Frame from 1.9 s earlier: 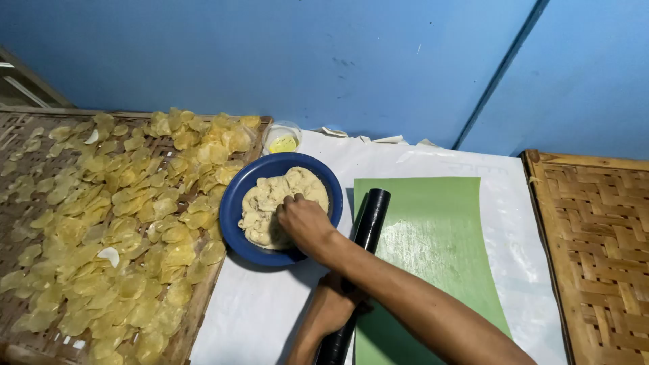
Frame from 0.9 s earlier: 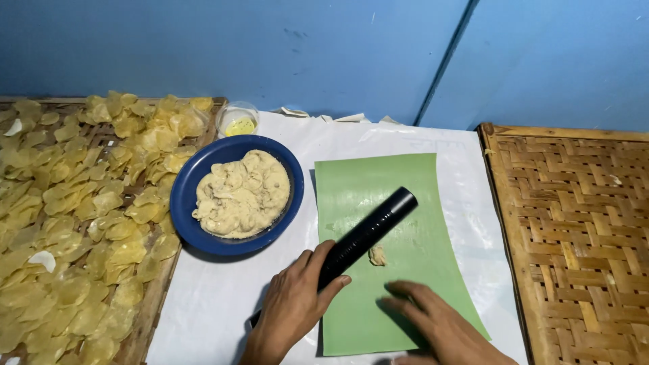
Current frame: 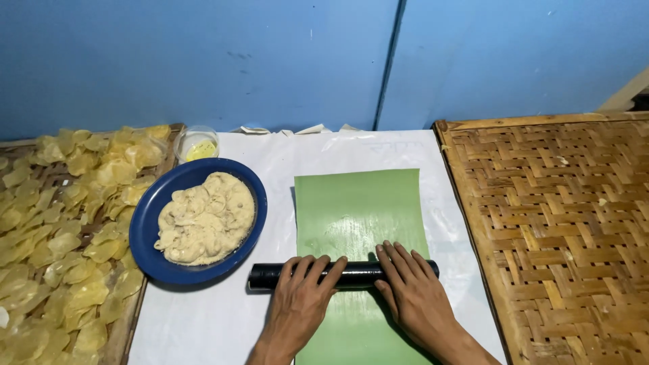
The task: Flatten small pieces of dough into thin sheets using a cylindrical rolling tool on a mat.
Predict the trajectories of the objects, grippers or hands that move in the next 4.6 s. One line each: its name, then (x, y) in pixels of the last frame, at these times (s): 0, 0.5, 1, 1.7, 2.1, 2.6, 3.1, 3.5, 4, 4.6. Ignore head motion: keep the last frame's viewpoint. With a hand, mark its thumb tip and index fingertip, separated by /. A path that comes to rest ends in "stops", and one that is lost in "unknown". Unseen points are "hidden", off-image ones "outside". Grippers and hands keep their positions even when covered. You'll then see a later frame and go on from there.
black rolling pin: (345, 275) (343, 254) (344, 261) (350, 249) (349, 235) (357, 267) (352, 261) (347, 229) (355, 270) (353, 235)
small piece of dough: (352, 273) (352, 273) (352, 273) (352, 273) (352, 273) (352, 273) (352, 273) (358, 259) stops
left hand: (328, 283)/(344, 257) (346, 238)/(339, 219) (337, 277)/(335, 244) (346, 229)/(336, 205) (334, 247)/(332, 219) (354, 299)/(340, 258) (337, 279)/(330, 249) (334, 241)/(329, 240) (335, 285)/(334, 256) (337, 213)/(321, 192)
right hand: (377, 282)/(377, 247) (369, 226)/(375, 205) (376, 227)/(386, 196) (374, 211)/(383, 186) (386, 178)/(387, 169) (384, 218)/(394, 197) (385, 247)/(395, 226) (356, 302)/(353, 288) (376, 277)/(371, 245) (367, 206)/(372, 178)

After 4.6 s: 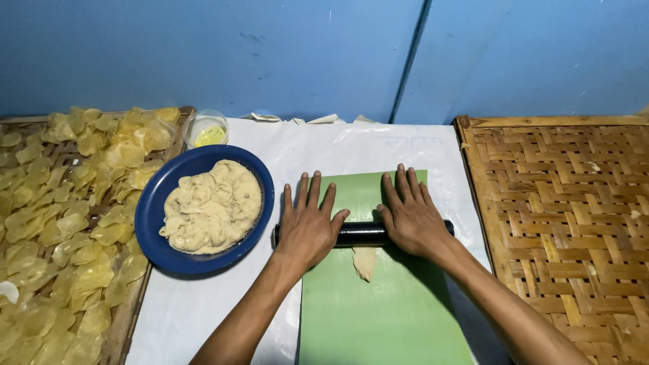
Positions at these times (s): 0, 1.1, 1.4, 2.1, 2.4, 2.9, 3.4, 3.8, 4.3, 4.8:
black rolling pin: (363, 234) (370, 280) (372, 271) (375, 311) (374, 283) (369, 251) (371, 225) (358, 223) (346, 243) (342, 245)
small white plastic cup: hidden hidden hidden hidden hidden hidden hidden hidden outside (509, 216)
left hand: (348, 210)/(333, 188) (338, 302)/(348, 273) (354, 270)/(341, 236) (351, 336)/(345, 311) (342, 296)/(343, 258) (356, 242)/(337, 212) (350, 240)/(351, 210) (341, 246)/(334, 214) (330, 265)/(324, 234) (324, 268)/(317, 236)
right hand: (379, 206)/(385, 177) (391, 265)/(398, 226) (387, 231)/(401, 197) (398, 325)/(408, 278) (402, 304)/(406, 267) (387, 244)/(394, 210) (400, 178)/(406, 164) outside/(582, 356) outside/(580, 359) (489, 219)/(506, 197)

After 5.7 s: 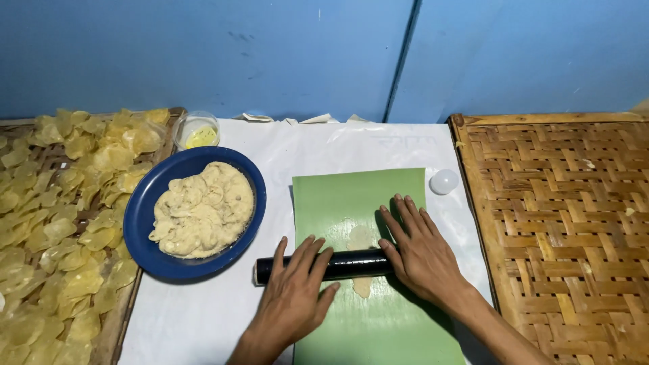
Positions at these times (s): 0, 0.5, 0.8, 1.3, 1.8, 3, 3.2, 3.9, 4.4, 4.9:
black rolling pin: (347, 265) (347, 255) (350, 242) (350, 240) (357, 265) (360, 294) (358, 268) (360, 272) (362, 290) (366, 308)
left hand: (338, 283)/(332, 248) (345, 260)/(329, 219) (348, 225)/(331, 197) (341, 253)/(340, 223) (345, 245)/(329, 210) (338, 307)/(341, 277) (352, 269)/(327, 228) (351, 281)/(333, 238) (350, 283)/(334, 243) (354, 321)/(331, 278)
right hand: (382, 243)/(381, 206) (381, 231)/(392, 188) (383, 194)/(397, 168) (385, 188)/(393, 160) (384, 241)/(397, 202) (389, 309)/(386, 281) (382, 268)/(382, 230) (387, 284)/(394, 238) (394, 282)/(391, 254) (390, 320)/(399, 274)

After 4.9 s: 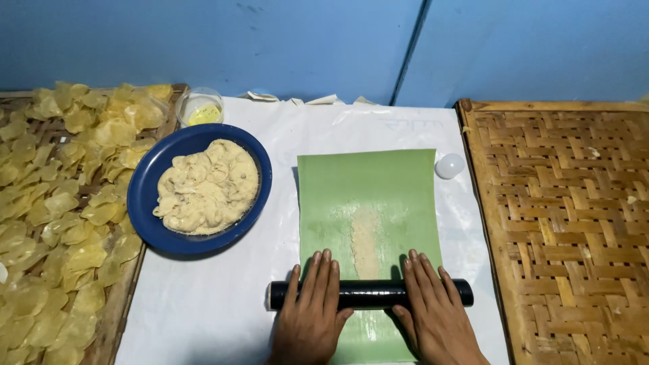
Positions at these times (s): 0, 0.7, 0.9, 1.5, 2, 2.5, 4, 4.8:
black rolling pin: (370, 294) (367, 252) (369, 252) (371, 283) (369, 321) (377, 310) (373, 219) (370, 213)
left hand: (357, 306)/(336, 263) (340, 265)/(344, 233) (358, 236)/(340, 206) (358, 305)/(342, 258) (342, 342)/(333, 315) (341, 322)/(344, 290) (343, 231)/(340, 200) (344, 224)/(336, 203)
right hand: (394, 306)/(404, 261) (400, 265)/(396, 237) (392, 229)/(396, 224) (390, 315)/(399, 267) outside/(394, 345) outside/(392, 348) (403, 163)/(407, 143) (221, 221)/(231, 225)

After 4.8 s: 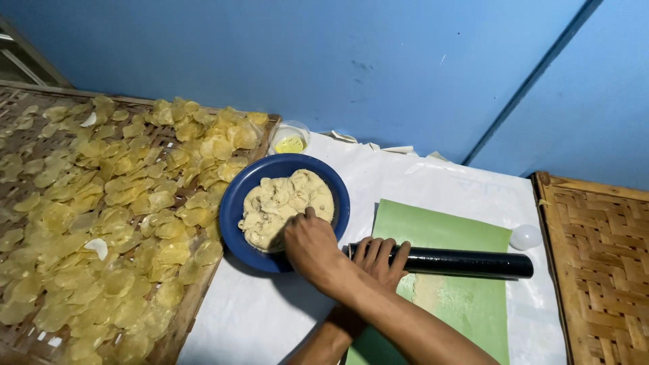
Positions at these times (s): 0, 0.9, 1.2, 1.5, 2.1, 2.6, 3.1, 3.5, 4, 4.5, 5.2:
black rolling pin: (439, 261) (441, 261) (438, 262) (439, 263) (450, 263) (442, 256) (463, 264) (402, 253) (386, 270) (420, 282) (452, 333)
green mat: (434, 299) (434, 299) (434, 299) (434, 299) (434, 299) (434, 299) (442, 308) (450, 272) stops
small piece of dough: hidden hidden hidden hidden (404, 225) (456, 340) (456, 351) (454, 305) (445, 310) (435, 329) hidden
left hand: (407, 265)/(405, 243) (404, 274)/(405, 244) (406, 267)/(406, 246) (403, 270)/(407, 246) (406, 278)/(395, 264) (410, 266)/(409, 242) (418, 292)/(408, 258) (368, 309)/(360, 286) (377, 333)/(355, 311) (395, 335)/(375, 303) (402, 346)/(421, 307)
right hand: (290, 236)/(297, 242) (306, 239)/(292, 222) (288, 233)/(296, 240) (287, 226)/(296, 243) (388, 227)/(395, 208) (468, 355)/(459, 333) outside/(451, 350) (435, 341)/(458, 300) (451, 321)/(454, 304) (439, 347)/(441, 324) (469, 334)/(471, 316)

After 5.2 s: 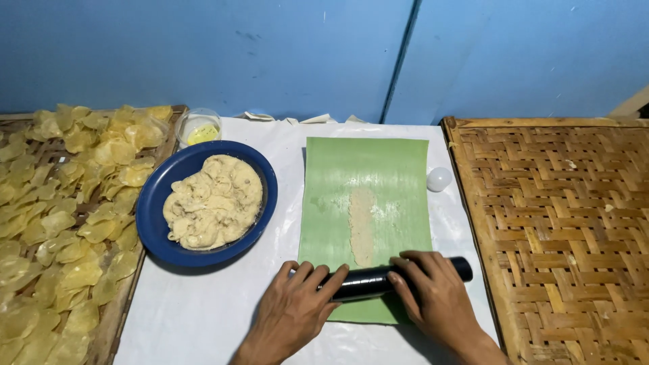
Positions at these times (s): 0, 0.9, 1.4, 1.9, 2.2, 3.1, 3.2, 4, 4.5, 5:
black rolling pin: (377, 280) (379, 266) (381, 289) (380, 277) (383, 262) (380, 275) (387, 263) (372, 284) (377, 272) (376, 280)
left hand: (337, 304)/(347, 264) (353, 269)/(341, 234) (345, 299)/(348, 267) (358, 268)/(341, 233) (361, 263)/(352, 227) (350, 291)/(346, 260) (353, 282)/(345, 255) (347, 300)/(347, 268) (356, 270)/(348, 230) (356, 277)/(349, 256)
right hand: (391, 277)/(392, 260) (392, 238)/(406, 203) (391, 291)/(393, 257) (393, 261)/(395, 225) (400, 224)/(411, 193) (389, 290)/(394, 267) (379, 311)/(381, 298) (399, 284)/(397, 254) (394, 251)/(402, 218) (394, 234)/(402, 208)

